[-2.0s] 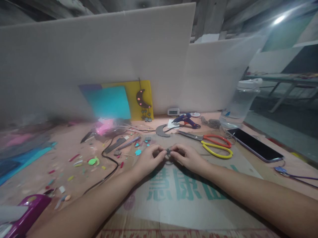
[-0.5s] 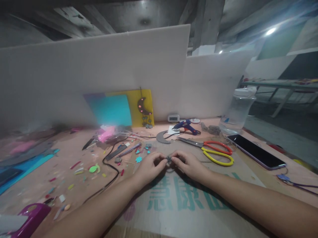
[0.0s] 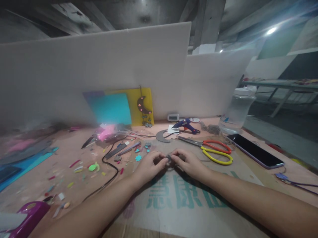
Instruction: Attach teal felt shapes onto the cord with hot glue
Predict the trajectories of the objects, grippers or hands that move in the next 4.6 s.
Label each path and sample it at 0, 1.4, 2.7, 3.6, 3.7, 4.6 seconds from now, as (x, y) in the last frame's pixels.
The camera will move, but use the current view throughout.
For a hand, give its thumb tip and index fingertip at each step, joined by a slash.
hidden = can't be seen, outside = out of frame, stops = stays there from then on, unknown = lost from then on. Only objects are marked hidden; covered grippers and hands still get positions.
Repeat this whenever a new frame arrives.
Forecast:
teal and grey felt star: (169, 157) (169, 156) (169, 156) (168, 156) (168, 155) (162, 149)
left hand: (167, 159)/(166, 162) (166, 159)/(166, 161) (166, 158)/(165, 161) (165, 157)/(164, 157) (163, 157)/(164, 157) (161, 151)/(160, 154)
right hand: (171, 156)/(171, 161) (172, 155)/(172, 159) (171, 157)/(169, 161) (172, 153)/(172, 158) (172, 153)/(172, 159) (173, 151)/(172, 153)

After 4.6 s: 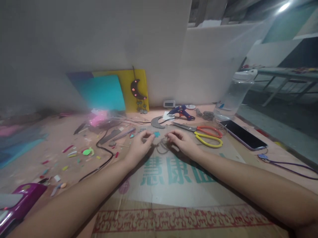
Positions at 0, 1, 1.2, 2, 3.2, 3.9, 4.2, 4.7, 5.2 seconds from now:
teal and grey felt star: (157, 134) (158, 138) (158, 139) (161, 141) (161, 139) stops
thin grey cord: (162, 146) (162, 148) (162, 147) (163, 146) (182, 153) (181, 153) (182, 153) (178, 156) (177, 155)
dark blue hot glue gun: (180, 112) (180, 112) (180, 112) (180, 112) (180, 112) (184, 107) (185, 107) (182, 137) (181, 140)
left hand: (155, 136)/(154, 139) (155, 138)/(154, 142) (156, 139)/(155, 142) (160, 141)/(158, 145) (158, 139)/(157, 144) (157, 140)/(156, 144) stops

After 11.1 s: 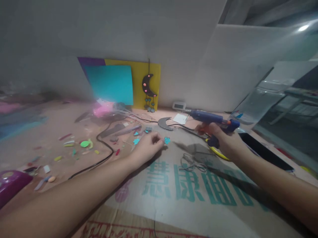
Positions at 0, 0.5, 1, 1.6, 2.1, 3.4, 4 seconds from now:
teal and grey felt star: (167, 140) (168, 141) (167, 141) (169, 143) (170, 143) (172, 144) (172, 144)
thin grey cord: (191, 163) (193, 163) (191, 161) (184, 165) (179, 157) (180, 163) (180, 163)
dark blue hot glue gun: (213, 120) (195, 110) (192, 118) stops
right hand: (208, 124)/(199, 130) (192, 114)/(194, 114) unknown

